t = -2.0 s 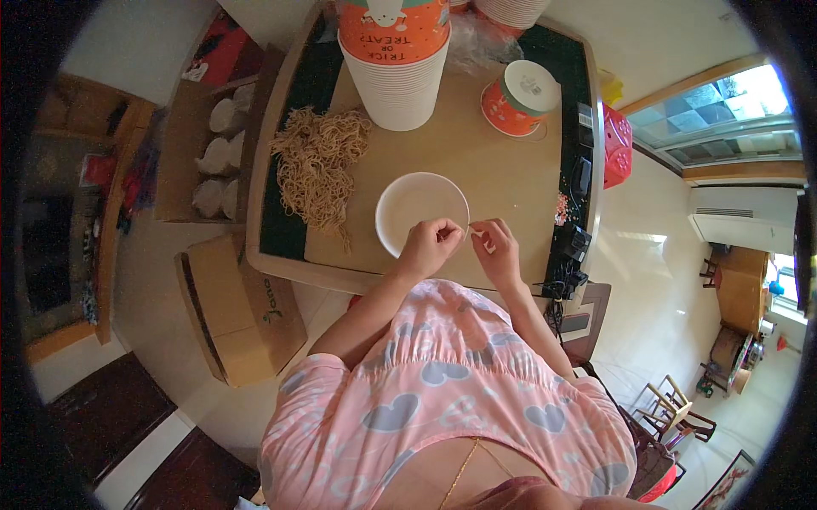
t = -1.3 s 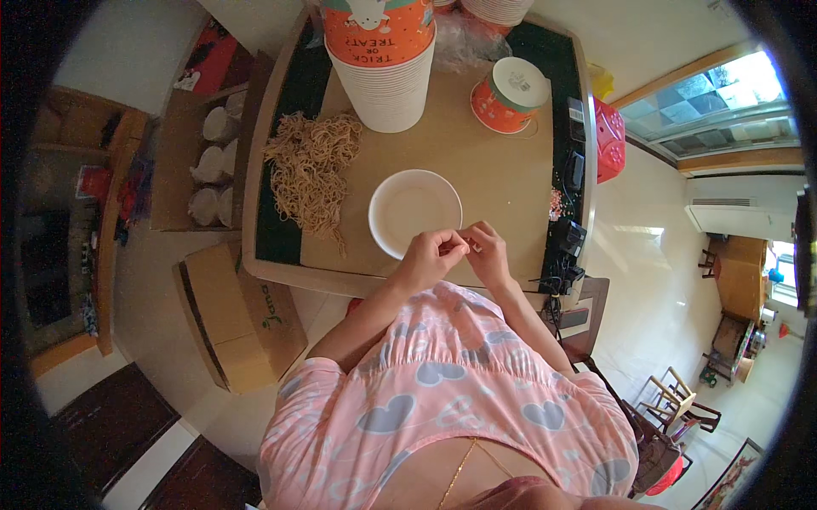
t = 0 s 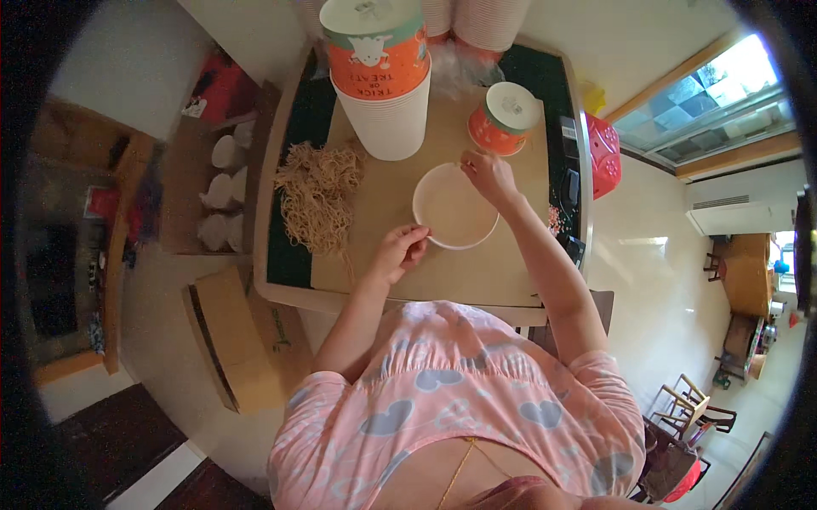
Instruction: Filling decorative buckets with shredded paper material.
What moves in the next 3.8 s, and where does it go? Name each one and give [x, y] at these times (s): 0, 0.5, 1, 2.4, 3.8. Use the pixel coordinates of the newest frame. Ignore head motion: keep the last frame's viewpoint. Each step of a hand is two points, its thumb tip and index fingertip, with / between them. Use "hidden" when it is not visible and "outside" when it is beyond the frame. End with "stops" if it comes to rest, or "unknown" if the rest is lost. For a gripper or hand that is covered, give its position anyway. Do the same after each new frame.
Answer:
orange Halloween paper bucket with white interior: [456, 205] [460, 195] [460, 195] [460, 195] [441, 190]
piece of tan twine: [430, 227] [431, 230] [479, 232] [497, 224] [467, 213]
left hand: [424, 229]/[428, 236] [420, 213]/[434, 212] [464, 230]/[476, 232] [485, 219]/[488, 219] [458, 219]/[464, 211]
right hand: [468, 166]/[467, 163] [453, 265]/[445, 248] [521, 232]/[513, 223] [504, 234]/[504, 235] [471, 218]/[472, 219]

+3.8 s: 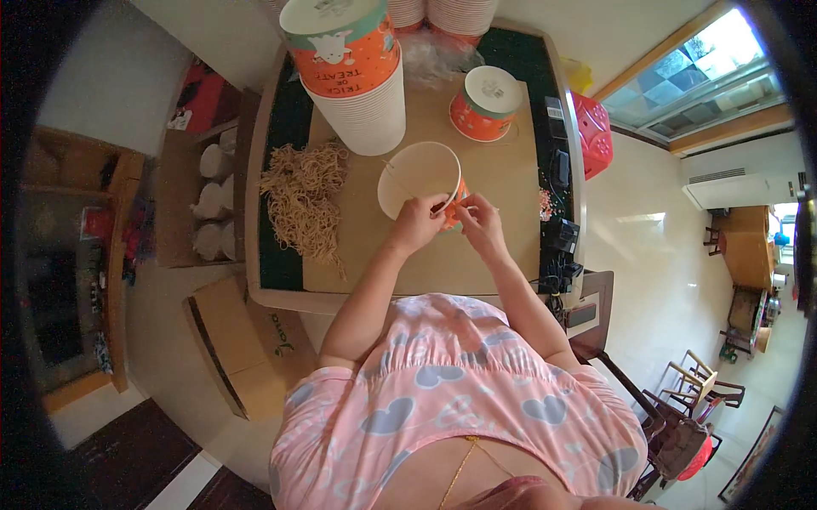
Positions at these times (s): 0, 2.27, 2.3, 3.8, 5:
orange Halloween paper bucket with white interior: [423, 184] [440, 204] [440, 204] [436, 212] [419, 230]
piece of tan twine: [452, 204] [473, 229] [472, 229] [467, 231] [463, 229]
left hand: [443, 211]/[449, 202] [466, 226]/[465, 232] [466, 227]/[465, 231] [462, 225]/[466, 233] [459, 236]/[456, 234]
right hand: [457, 209]/[458, 209] [478, 230]/[480, 225] [478, 230]/[482, 226] [474, 238]/[476, 237] [467, 229]/[468, 228]

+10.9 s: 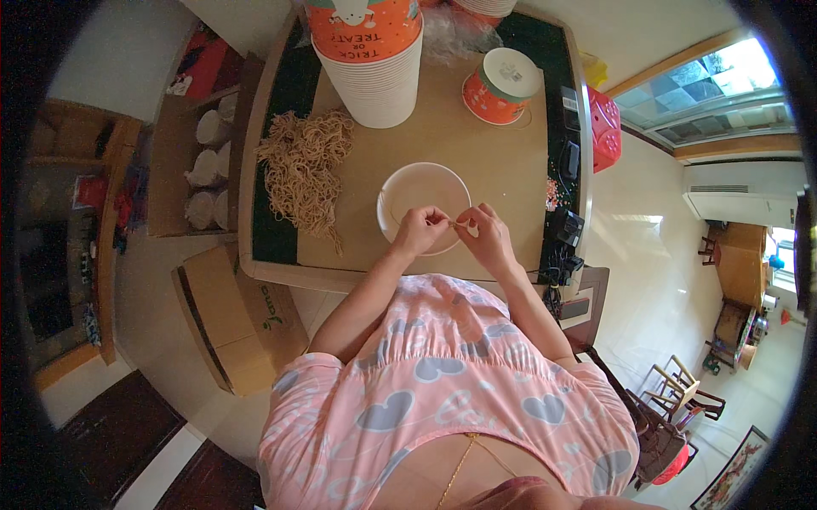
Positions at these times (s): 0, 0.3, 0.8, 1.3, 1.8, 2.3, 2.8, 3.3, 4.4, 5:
left hand: [446, 221]/[445, 221] [449, 221]/[452, 220] [450, 222]/[448, 221] [452, 223]/[451, 221] [451, 223]/[448, 222] [444, 219]/[442, 219] [444, 215]/[444, 215] [437, 219]/[435, 221] [464, 225]/[466, 233] [458, 206]/[458, 220]
right hand: [460, 227]/[464, 221] [463, 226]/[463, 223] [465, 228]/[468, 223] [461, 227]/[465, 221] [463, 229]/[465, 225] [461, 241]/[465, 238] [457, 249]/[454, 227] [455, 240]/[455, 231] [467, 230]/[466, 223] [460, 221]/[461, 217]

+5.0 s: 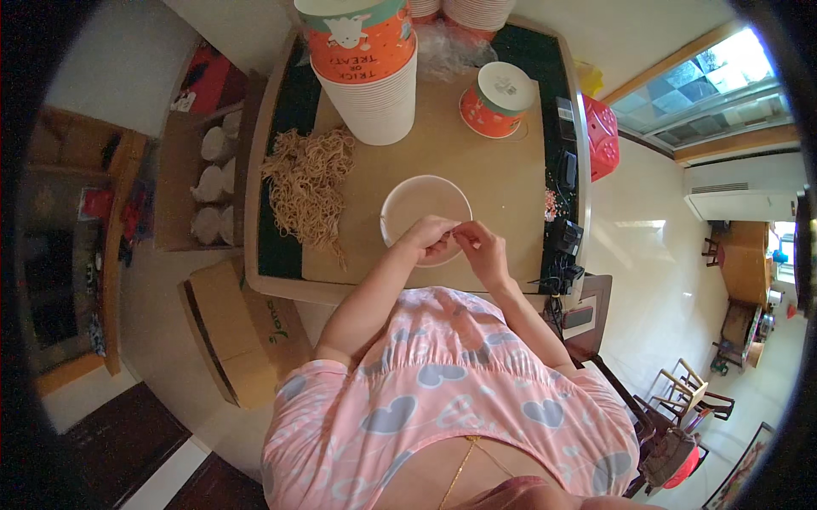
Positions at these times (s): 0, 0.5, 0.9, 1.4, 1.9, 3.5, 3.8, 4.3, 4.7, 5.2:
left hand: [458, 220]/[458, 233] [456, 225]/[457, 230] [451, 224]/[452, 230] [460, 231]/[452, 228] [454, 228]/[447, 225] [463, 233]/[457, 228] [454, 232]/[449, 229] [441, 231]/[439, 224] [437, 231]/[436, 228] [436, 228]/[436, 229]
right hand: [460, 234]/[460, 230] [471, 231]/[476, 240] [476, 235]/[476, 234] [462, 222]/[463, 217] [460, 232]/[458, 227] [460, 225]/[459, 224] [460, 235]/[460, 223] [449, 232]/[445, 219] [450, 232]/[449, 223] [448, 232]/[454, 227]

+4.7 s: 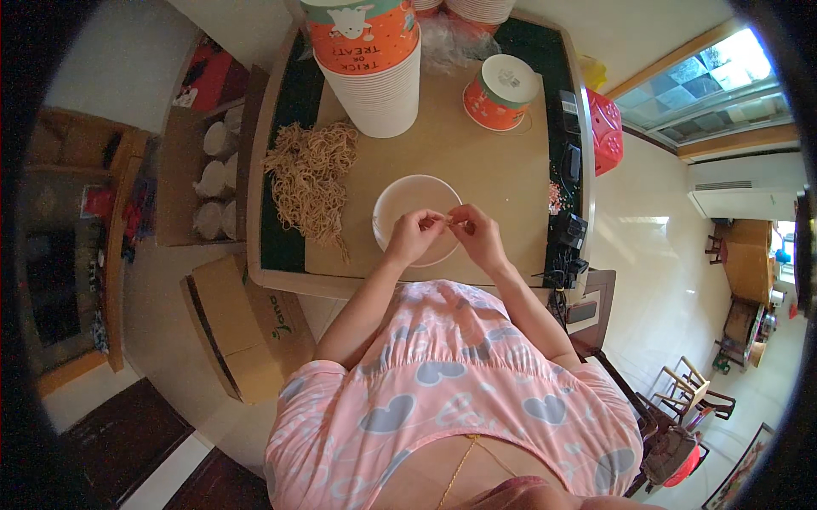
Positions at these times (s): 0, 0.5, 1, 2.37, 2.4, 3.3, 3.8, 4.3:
orange Halloween paper bucket with white interior: [417, 217] [418, 215] [420, 213] [425, 215] [424, 215] [433, 223] [438, 226] [440, 242]
piece of tan twine: [448, 221] [445, 222] [449, 224] [445, 221] [445, 221] [471, 220] hidden hidden
left hand: [440, 224]/[440, 221] [439, 221]/[440, 221] [437, 218]/[437, 220] [433, 212]/[431, 215] [432, 211]/[431, 215] [459, 226]/[463, 230] [417, 212]/[416, 207] [402, 213]/[403, 220]
right hand: [454, 225]/[453, 215] [451, 225]/[457, 220] [451, 226]/[455, 223] [456, 226]/[457, 222] [456, 225]/[457, 222] [475, 219]/[473, 213] [475, 200]/[473, 193] [469, 194]/[465, 209]

